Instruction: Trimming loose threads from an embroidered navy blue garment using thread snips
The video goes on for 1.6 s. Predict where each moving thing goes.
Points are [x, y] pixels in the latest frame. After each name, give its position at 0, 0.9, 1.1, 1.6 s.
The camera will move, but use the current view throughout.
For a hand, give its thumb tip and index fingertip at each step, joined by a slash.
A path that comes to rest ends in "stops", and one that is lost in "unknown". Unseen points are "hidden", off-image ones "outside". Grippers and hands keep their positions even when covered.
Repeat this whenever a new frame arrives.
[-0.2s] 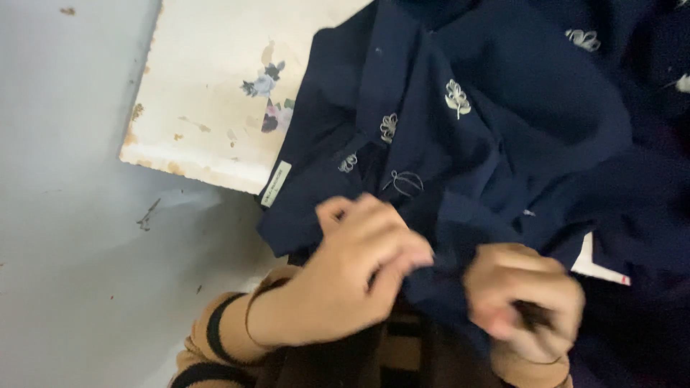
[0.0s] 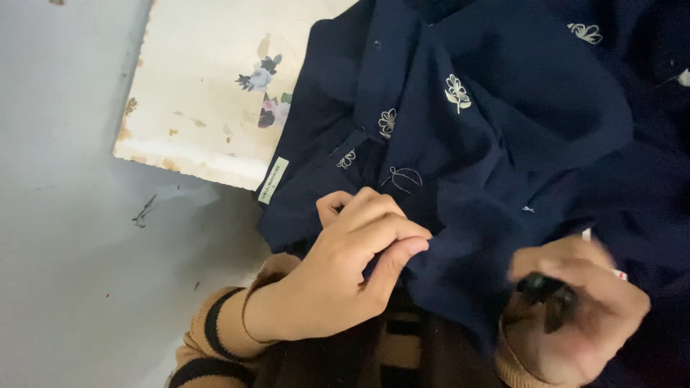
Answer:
navy blue embroidered garment: [493, 148] [490, 148] [490, 148] [508, 143]
thread snips with teal handle: [547, 296] [513, 263] [599, 240] [573, 278]
left hand: [414, 238]/[425, 248] [425, 250]/[437, 263] [423, 257]/[442, 257] [479, 282]/[487, 227]
right hand: [534, 331]/[529, 274] [476, 259]/[467, 262] [573, 283]/[544, 229] [490, 264]/[513, 257]

